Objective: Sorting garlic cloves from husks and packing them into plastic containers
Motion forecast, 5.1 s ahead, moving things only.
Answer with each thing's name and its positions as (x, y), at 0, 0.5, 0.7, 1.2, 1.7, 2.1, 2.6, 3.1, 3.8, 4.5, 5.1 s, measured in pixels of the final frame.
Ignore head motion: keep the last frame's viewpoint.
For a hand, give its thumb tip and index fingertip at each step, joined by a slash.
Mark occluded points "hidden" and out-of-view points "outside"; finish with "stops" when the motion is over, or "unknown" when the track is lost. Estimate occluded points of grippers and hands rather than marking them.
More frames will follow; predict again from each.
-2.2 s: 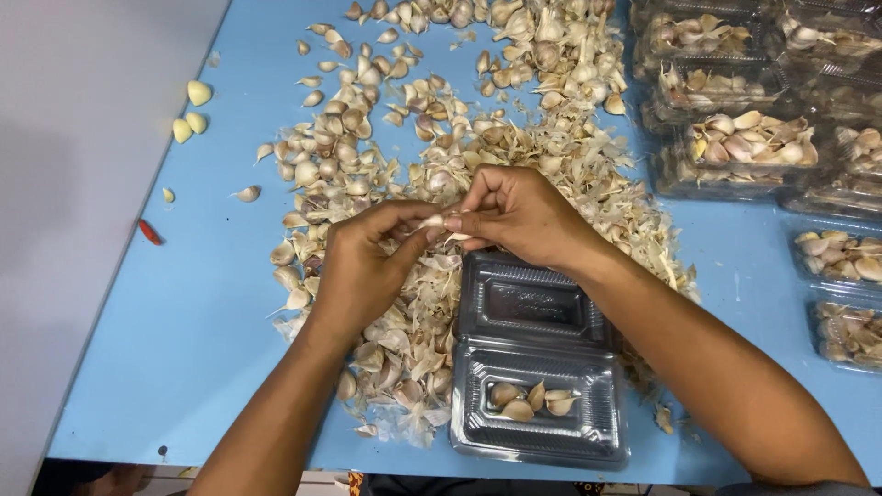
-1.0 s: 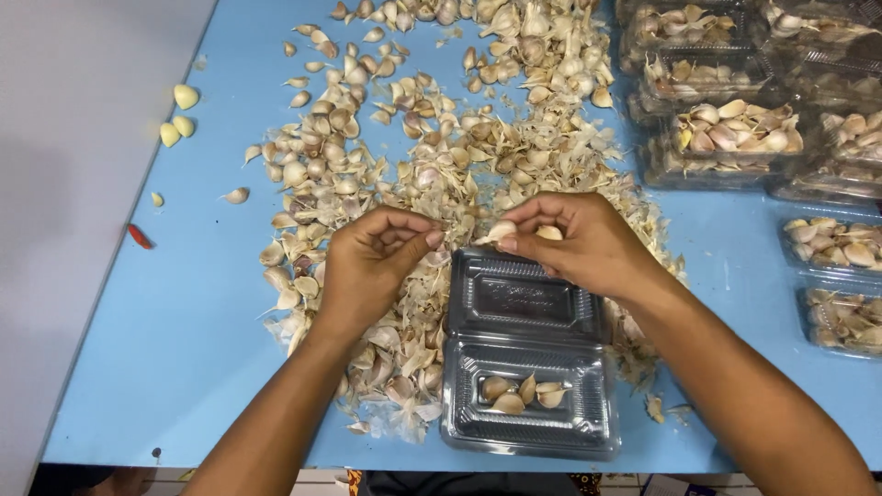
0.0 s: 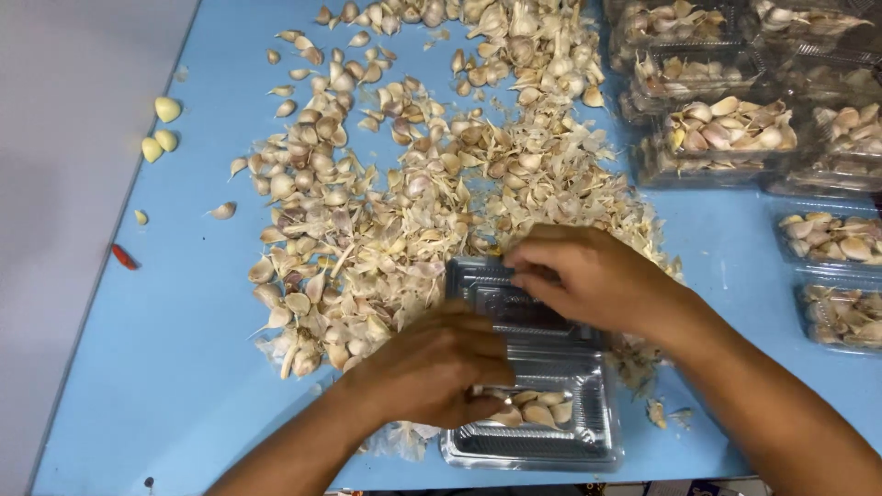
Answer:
few small garlic cloves: hidden hidden hidden (501, 183) (518, 193) (539, 333) (529, 397) stops
pair of garlic cloves: hidden hidden hidden hidden hidden hidden hidden hidden hidden (479, 212) (399, 219)
left hand: (508, 400)/(497, 392) (503, 382)/(481, 368) (500, 377)/(477, 368) (480, 317)/(483, 315) (448, 268)/(456, 258) (464, 279)/(470, 275) (484, 311)/(491, 306) (477, 311)/(483, 310) (477, 313)/(481, 312) (448, 270)/(440, 227) (403, 230)/(397, 205)
right hand: (518, 280)/(504, 267) (473, 235)/(461, 229) (479, 240)/(469, 232) (484, 202)/(474, 196) (500, 208)/(487, 204) (527, 352)/(517, 345) (520, 339)/(506, 320) (492, 241)/(477, 237) (493, 245)/(488, 239) (472, 219)/(469, 204) (406, 218)/(403, 205)

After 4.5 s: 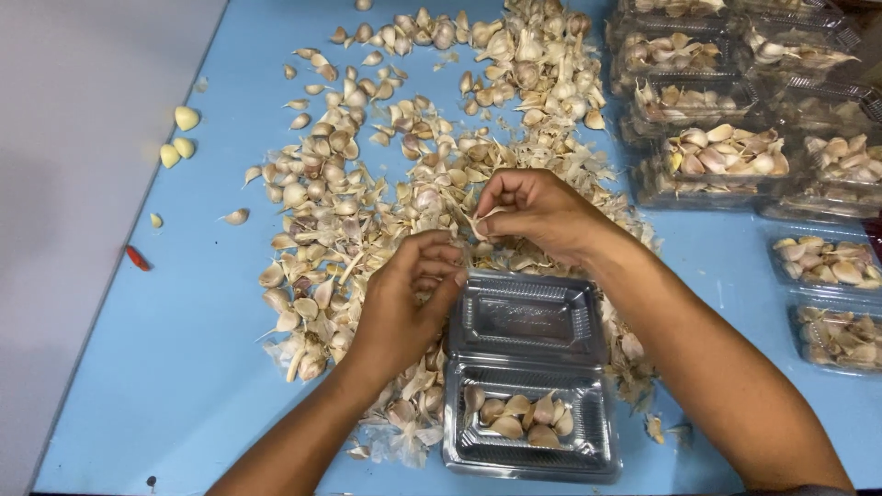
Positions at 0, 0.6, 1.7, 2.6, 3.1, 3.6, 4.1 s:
pair of garlic cloves: (487, 223) (410, 228) (417, 224) (430, 225) (475, 267) hidden hidden
left hand: (456, 279)/(449, 237) (413, 239)/(408, 214) (400, 233)/(399, 206) (402, 231)/(403, 203) (433, 251)/(431, 251) (397, 280)/(413, 246) (400, 279)/(422, 257)
right hand: (479, 230)/(477, 216) (416, 227)/(414, 215) (402, 228)/(406, 234) (426, 239)/(420, 202) (461, 283)/(466, 274) (544, 423)/(530, 416) (529, 390)/(515, 365)

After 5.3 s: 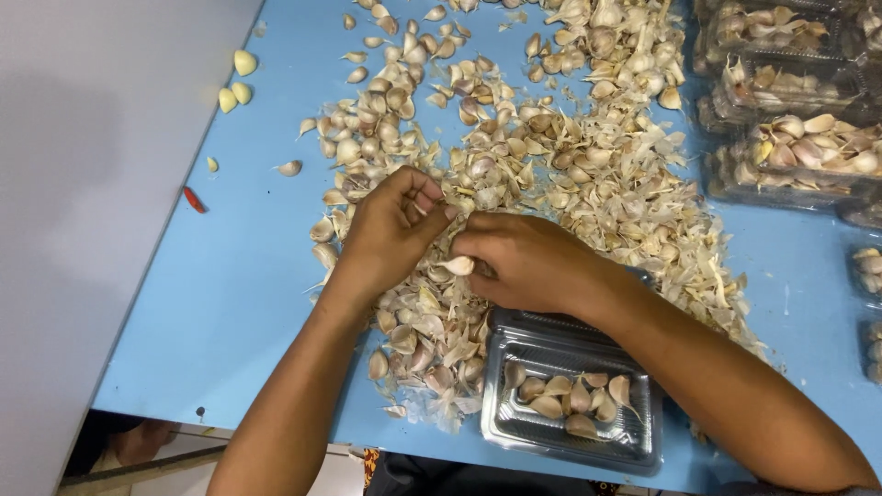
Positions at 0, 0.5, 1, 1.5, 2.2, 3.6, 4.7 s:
long-tipped garlic clove: (459, 266) (465, 208) (460, 191) (458, 186) (461, 212) hidden hidden
left hand: (450, 212)/(438, 200) (466, 224)/(457, 205) (463, 213)/(456, 186) (463, 204)/(457, 179) (484, 207)/(494, 222) (572, 478)/(560, 414) (371, 144)/(374, 124)
right hand: (479, 274)/(457, 266) (481, 232)/(469, 208) (481, 213)/(467, 175) (487, 195)/(464, 170) (475, 225)/(459, 201) (611, 443)/(601, 420) (538, 190)/(530, 172)

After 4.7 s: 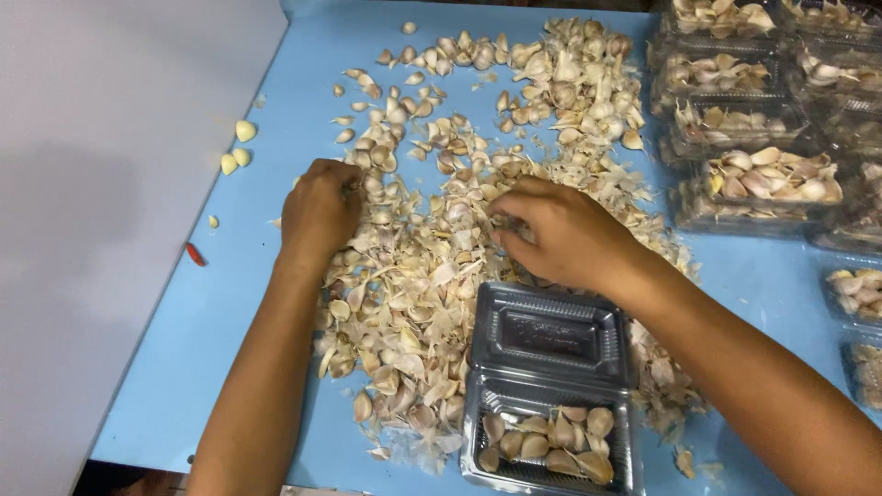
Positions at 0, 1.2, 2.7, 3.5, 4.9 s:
handful of garlic cloves: hidden (361, 176) (549, 405) (553, 415) (545, 404)
left hand: (356, 198)/(359, 180) (359, 204)/(359, 179) (520, 394)/(534, 393) (511, 411)/(548, 414) (541, 397)/(545, 391)
right hand: (503, 233)/(496, 217) (373, 208)/(357, 176) (549, 438)/(531, 399) (670, 322)/(652, 310) (572, 444)/(567, 443)

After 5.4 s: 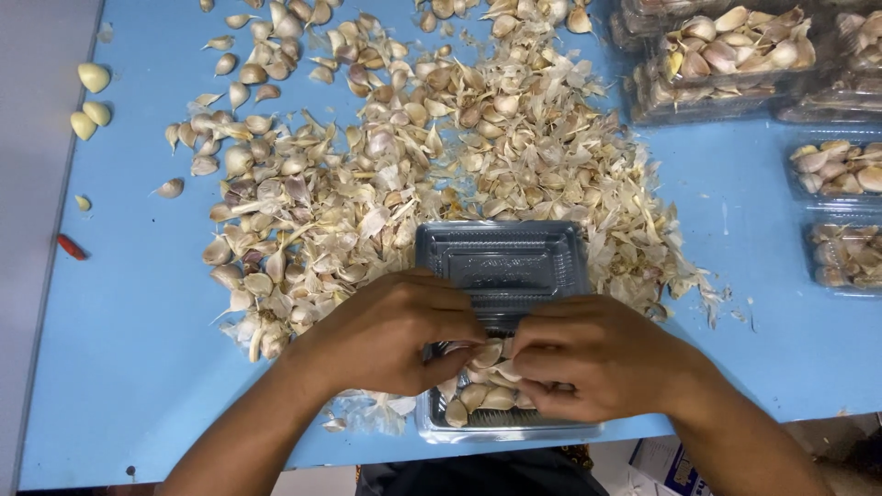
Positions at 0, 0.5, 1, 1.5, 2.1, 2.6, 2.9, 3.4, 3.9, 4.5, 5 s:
left hand: (476, 348)/(481, 351) (482, 319)/(475, 298) (438, 255)/(437, 220) (439, 254)/(440, 208) (448, 257)/(444, 225) (453, 258)/(445, 255) (451, 274)/(472, 253) (455, 292)/(485, 279) (462, 297)/(486, 283) (467, 286)/(471, 279) (464, 293)/(492, 288)
right hand: (514, 378)/(526, 379) (565, 275)/(558, 248) (561, 261)/(562, 203) (561, 254)/(566, 205) (565, 251)/(572, 212) (573, 259)/(575, 255) (567, 263)/(563, 254) (559, 281)/(550, 270) (536, 300)/(565, 265) (561, 298)/(569, 302) (558, 289)/(586, 297)

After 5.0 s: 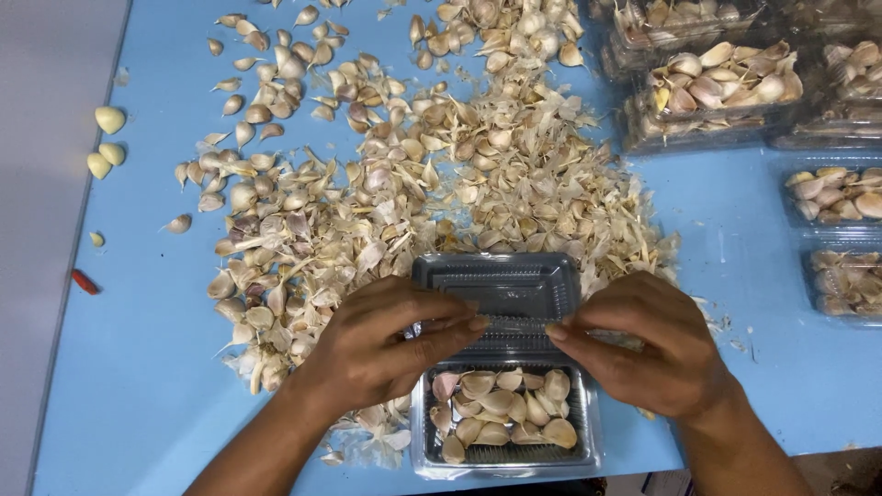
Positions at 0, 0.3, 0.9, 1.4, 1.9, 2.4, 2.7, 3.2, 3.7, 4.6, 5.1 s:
clear plastic clamshell container: (504, 366) (504, 368) (504, 368) (494, 350) (481, 321) (488, 301) (505, 247) (531, 256) (527, 260) (644, 287) outside
handful of garlic cloves: (491, 393) (491, 393) (491, 393) (480, 384) (470, 362) (475, 341) (489, 287) (493, 312) (490, 313) (612, 335) (854, 299)
left hand: (451, 334)/(478, 328) (451, 342)/(472, 342) (455, 345)/(427, 352) (429, 291)/(423, 320) (402, 255)/(417, 286) (406, 267)/(435, 262) (433, 310)/(445, 232) (431, 360)/(451, 239) (433, 331)/(445, 237) (496, 442)/(522, 310) (827, 367)/(790, 300)
right hand: (547, 326)/(572, 335) (558, 346)/(559, 336) (567, 349)/(578, 345) (572, 352)/(561, 334) (565, 312)/(564, 323) (563, 308)/(539, 292) (591, 279)/(563, 265) (600, 312)/(552, 258) (595, 314)/(551, 259) (738, 333)/(675, 285) outside

